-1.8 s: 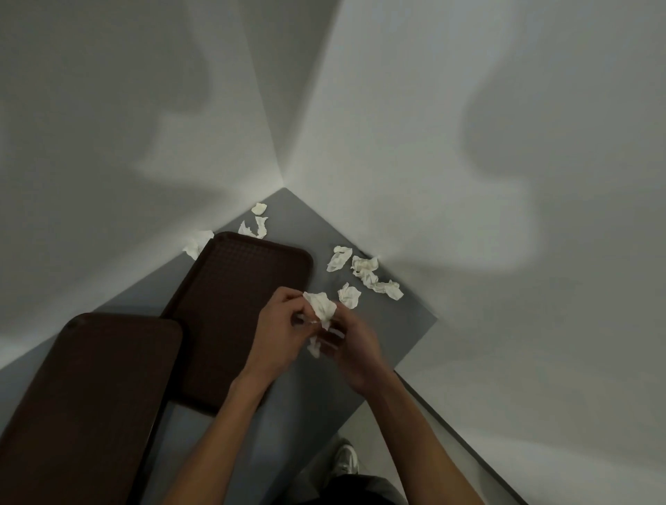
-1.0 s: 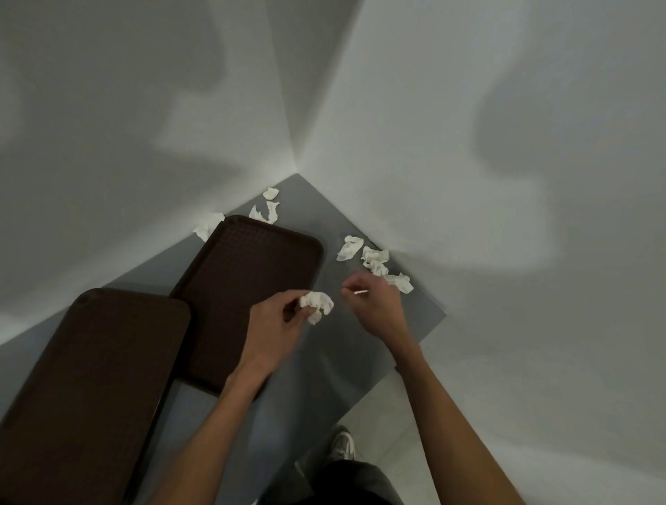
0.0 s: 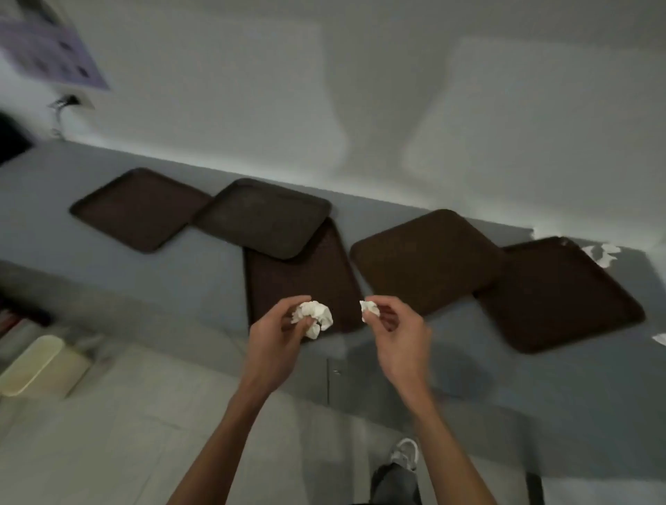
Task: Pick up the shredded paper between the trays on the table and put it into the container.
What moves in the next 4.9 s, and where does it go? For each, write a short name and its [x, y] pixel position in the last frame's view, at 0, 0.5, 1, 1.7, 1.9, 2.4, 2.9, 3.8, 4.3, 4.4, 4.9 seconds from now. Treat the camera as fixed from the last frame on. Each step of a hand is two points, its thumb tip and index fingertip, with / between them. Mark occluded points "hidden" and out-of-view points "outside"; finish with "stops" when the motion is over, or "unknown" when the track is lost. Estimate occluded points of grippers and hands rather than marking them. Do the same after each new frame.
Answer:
large crumpled white paper wad: [314, 317] [5, 383] outside outside outside [14, 367] hidden hidden hidden hidden hidden
small crumpled white paper: [369, 309] [53, 341] outside outside outside [24, 346] hidden hidden hidden hidden hidden
left hand: [310, 322]/[311, 301] [5, 385]/outside outside outside outside [10, 373]/[13, 366] outside outside [145, 308]/[160, 287] [191, 317]/[206, 297] [419, 331]/[433, 322]
right hand: [365, 315]/[365, 301] [83, 345]/[79, 342] outside outside outside [35, 347]/[37, 349] outside outside/[4, 268] [197, 364]/[225, 353] [248, 385]/[278, 377] [515, 439]/[539, 438]

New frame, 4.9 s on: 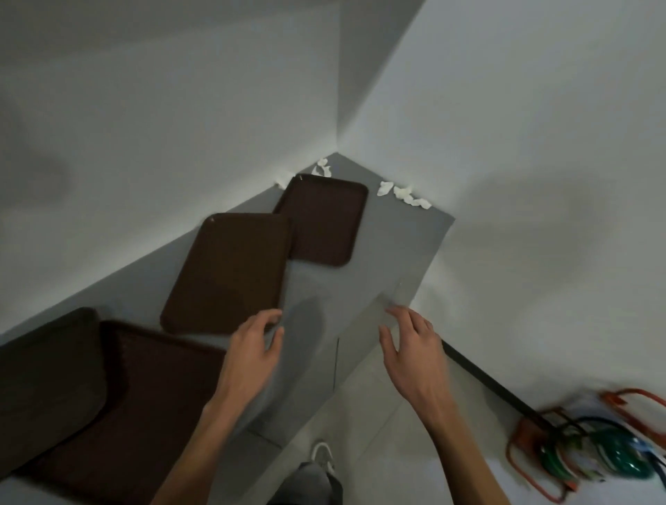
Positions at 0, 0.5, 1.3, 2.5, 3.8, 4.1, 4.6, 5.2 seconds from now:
oblong white paper scrap: [385, 188] [385, 188] [389, 184] [293, 316] hidden hidden hidden outside
long crumpled white paper bunch: [410, 198] [410, 198] [408, 200] [322, 259] hidden hidden outside outside
left hand: [278, 335]/[279, 317] [355, 234]/[357, 228] [388, 187]/[389, 181] [298, 310]/[297, 304] unknown
right hand: [384, 327]/[390, 312] [420, 232]/[418, 222] [411, 210]/[409, 206] [332, 268]/[323, 259] unknown

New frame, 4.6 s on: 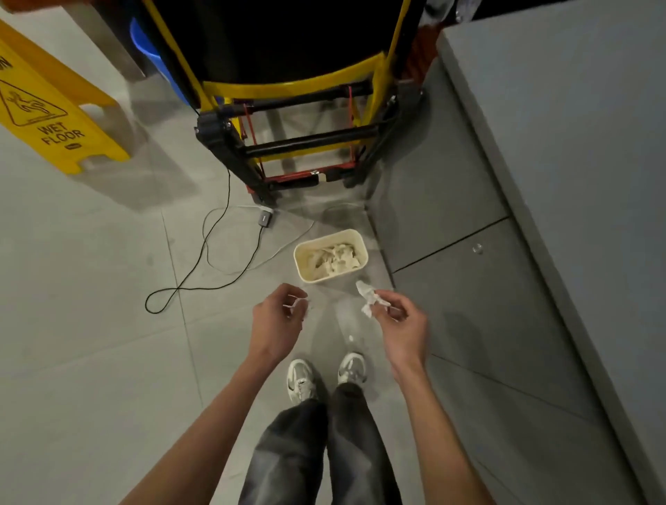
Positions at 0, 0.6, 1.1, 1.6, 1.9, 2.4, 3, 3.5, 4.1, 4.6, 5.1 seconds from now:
oblong white paper scrap: [299, 305] [324, 258] hidden hidden hidden hidden hidden hidden hidden hidden hidden
long crumpled white paper bunch: [369, 298] [346, 257] hidden hidden hidden hidden hidden hidden hidden hidden hidden
left hand: [302, 301]/[306, 300] [324, 266]/[323, 257] [339, 262]/[341, 235] [515, 297]/[566, 231] outside unknown
right hand: [374, 308]/[378, 296] [351, 259]/[349, 251] [360, 261]/[365, 243] outside unknown

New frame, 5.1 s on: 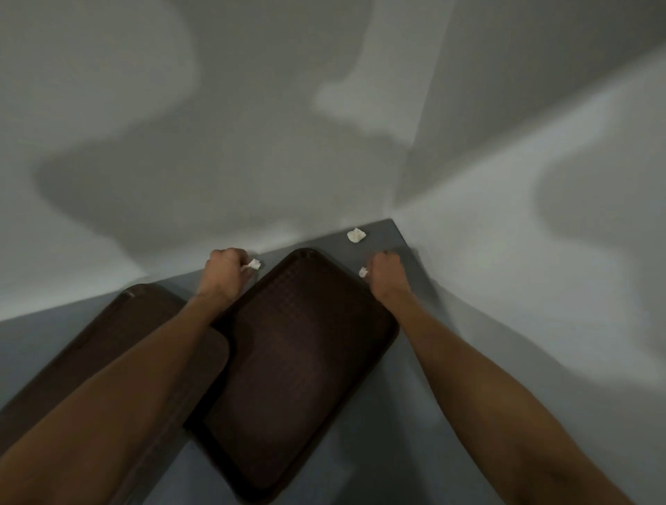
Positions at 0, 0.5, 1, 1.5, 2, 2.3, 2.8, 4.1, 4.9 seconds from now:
flat white paper scrap: [253, 264] [54, 422] hidden hidden hidden hidden hidden hidden hidden
twisted white paper scrap: [363, 273] [240, 379] hidden hidden hidden hidden outside hidden hidden
left hand: [251, 269]/[249, 268] [61, 429]/[63, 399] unknown
right hand: [374, 273]/[375, 267] [248, 389]/[226, 382] unknown

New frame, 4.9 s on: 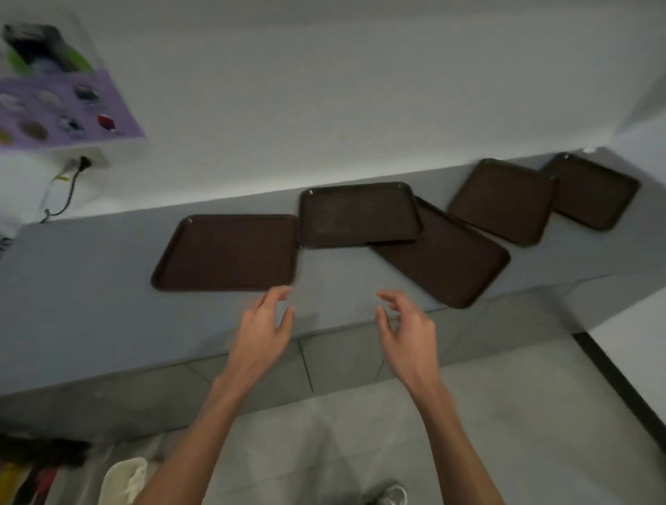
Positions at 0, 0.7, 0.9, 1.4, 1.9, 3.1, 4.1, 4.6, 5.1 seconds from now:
small round white paper scrap: [589, 150] [589, 150] [589, 150] [589, 150] [589, 150] [617, 159] [397, 373] [180, 487] outside
left hand: [289, 311]/[289, 291] [518, 233]/[518, 222] [547, 214]/[545, 204] [591, 190]/[584, 182] [592, 197]/[574, 183] [587, 194]/[571, 181] [407, 392]/[384, 387] [194, 486]/[181, 489] outside
right hand: [380, 309]/[379, 296] [595, 252]/[593, 244] [614, 233]/[613, 228] [638, 199]/[635, 199] [615, 161]/[613, 156] [618, 162]/[613, 153] [400, 374]/[393, 370] [175, 469]/[175, 469] [32, 413]/[15, 383]

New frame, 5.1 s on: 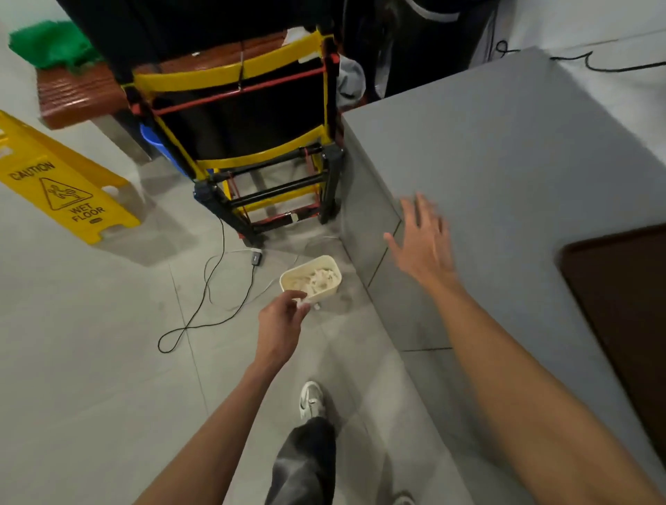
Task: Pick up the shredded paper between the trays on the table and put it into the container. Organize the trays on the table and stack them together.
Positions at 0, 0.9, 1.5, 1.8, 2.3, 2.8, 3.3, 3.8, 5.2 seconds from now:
small round white paper scrap: [301, 302] [310, 273] hidden hidden hidden hidden hidden hidden hidden
reddish-brown plastic tray: [630, 318] [630, 318] [630, 318] [630, 318] [630, 318] [630, 318] [630, 318] [593, 337] outside
left hand: [308, 304]/[305, 298] [309, 277]/[312, 274] [316, 278]/[315, 272] [319, 282]/[319, 270] [388, 335]/[390, 318] [585, 460]/[598, 447] [624, 448]/[624, 430] [542, 389]/[542, 327] outside
right hand: [389, 234]/[410, 199] [398, 229]/[412, 195] [399, 230]/[413, 193] [396, 235]/[415, 193] [520, 370]/[524, 350] outside outside outside outside

